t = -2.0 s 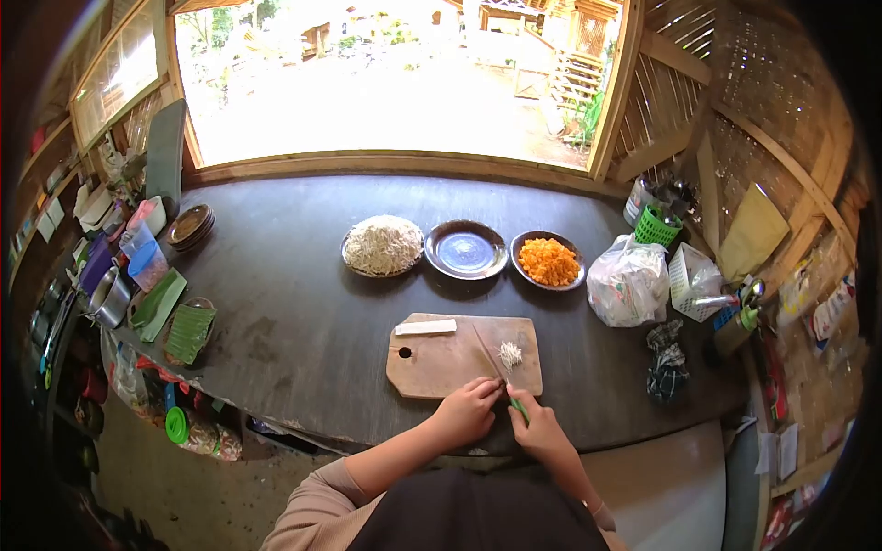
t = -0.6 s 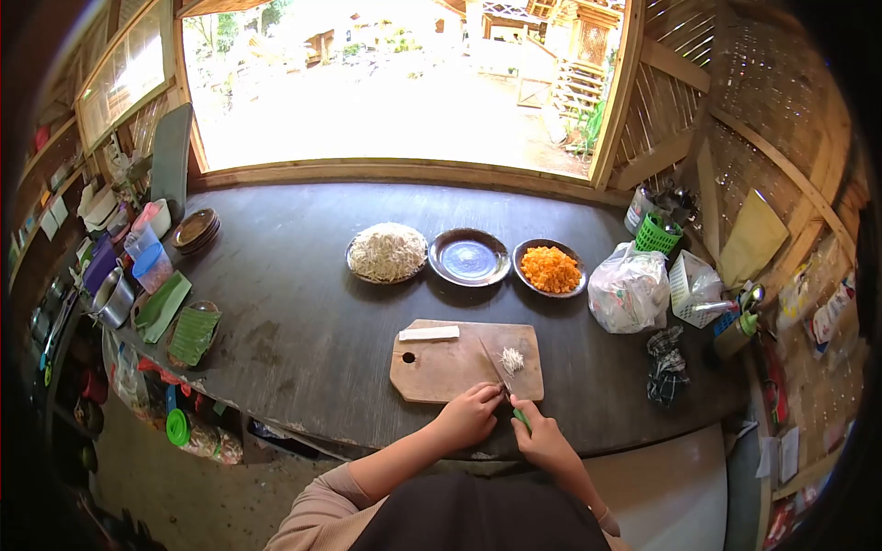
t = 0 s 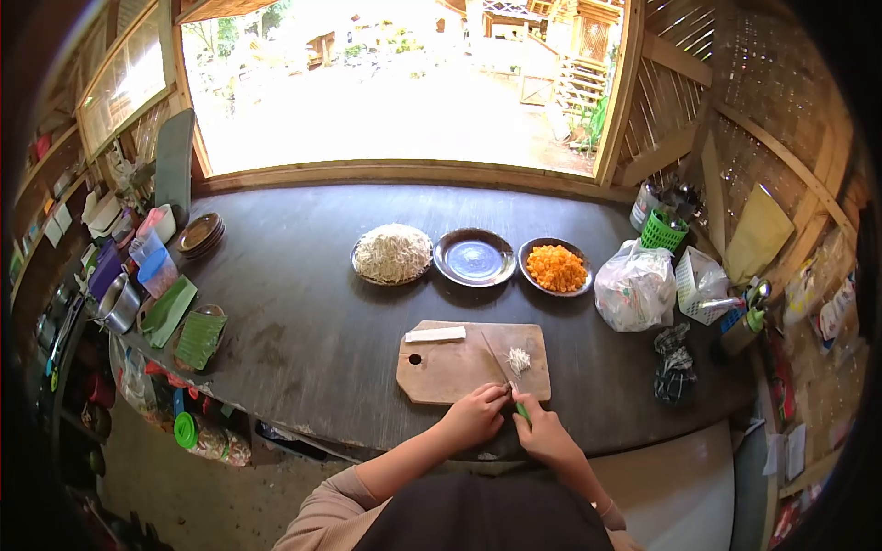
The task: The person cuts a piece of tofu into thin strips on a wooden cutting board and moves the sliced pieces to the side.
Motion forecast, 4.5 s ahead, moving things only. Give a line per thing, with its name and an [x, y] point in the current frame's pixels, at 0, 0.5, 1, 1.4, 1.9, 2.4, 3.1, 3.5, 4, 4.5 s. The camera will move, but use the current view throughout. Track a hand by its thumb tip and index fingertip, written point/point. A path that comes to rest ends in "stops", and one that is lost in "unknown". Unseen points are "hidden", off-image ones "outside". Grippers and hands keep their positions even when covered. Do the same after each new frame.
left hand: [498, 414]/[510, 393] [499, 413]/[509, 394] [499, 413]/[509, 393] [499, 414]/[509, 395] [499, 413]/[508, 396] [498, 412]/[506, 396] [488, 400]/[499, 388] [488, 393]/[494, 384] [490, 391]/[493, 381] [504, 406]/[505, 379]
right hand: [516, 410]/[516, 389] [515, 411]/[515, 388] [515, 408]/[516, 386] [515, 413]/[517, 393] [513, 415]/[514, 392] [509, 407]/[512, 383] [535, 416]/[533, 388] [531, 424]/[527, 399] stops

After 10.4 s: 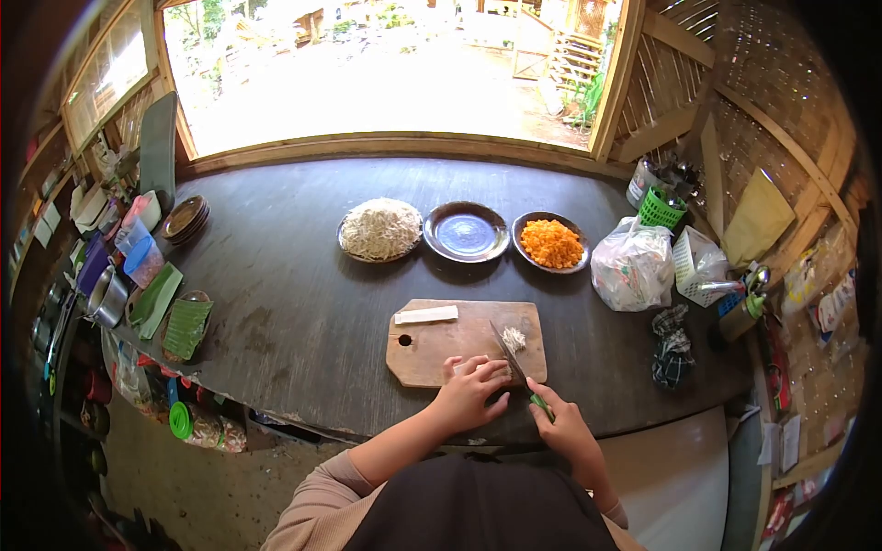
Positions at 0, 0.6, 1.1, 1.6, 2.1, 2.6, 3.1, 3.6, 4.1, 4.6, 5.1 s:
green-handled knife: [520, 372] [520, 376] [522, 371] [518, 373] [530, 369] [518, 395] [519, 379] [525, 360] [515, 376] stops
left hand: [505, 396]/[509, 377] [501, 385]/[500, 360] [505, 391]/[503, 363] [503, 389]/[502, 365] [503, 390]/[503, 363] [471, 371]/[469, 361] [481, 377]/[488, 370] [484, 376]/[501, 360] [488, 381]/[500, 368] [483, 383]/[499, 366] [495, 387]/[501, 368]
right hand: [534, 405]/[532, 378] [534, 406]/[532, 378] [535, 404]/[534, 377] [534, 406]/[531, 378] [543, 405]/[543, 376] [538, 430]/[531, 401] [534, 409]/[529, 381] [537, 392]/[534, 366] [522, 402]/[519, 374] [523, 405]/[521, 381] [524, 409]/[522, 385]

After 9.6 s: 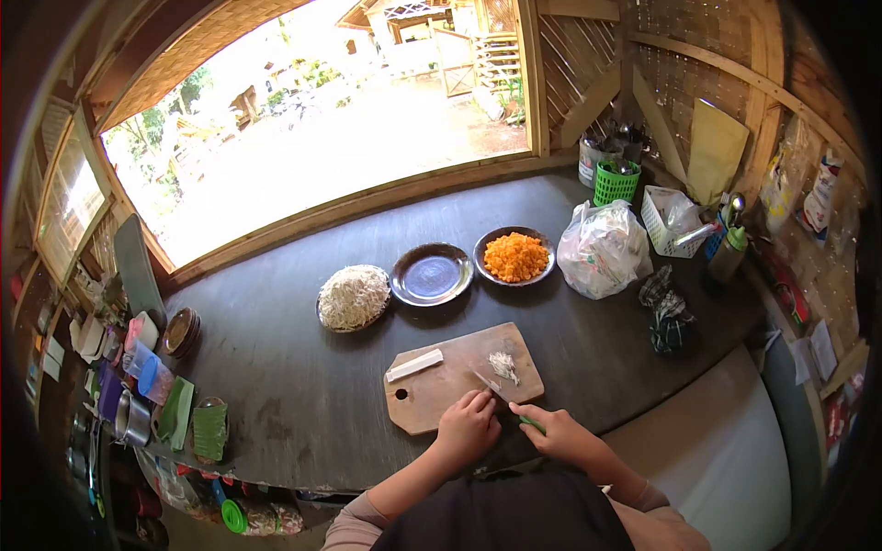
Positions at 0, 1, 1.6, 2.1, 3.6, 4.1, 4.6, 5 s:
right hand: [524, 425]/[513, 404] [514, 415]/[504, 395] [523, 419]/[511, 398] [525, 422]/[513, 402] [511, 415]/[500, 391] stops

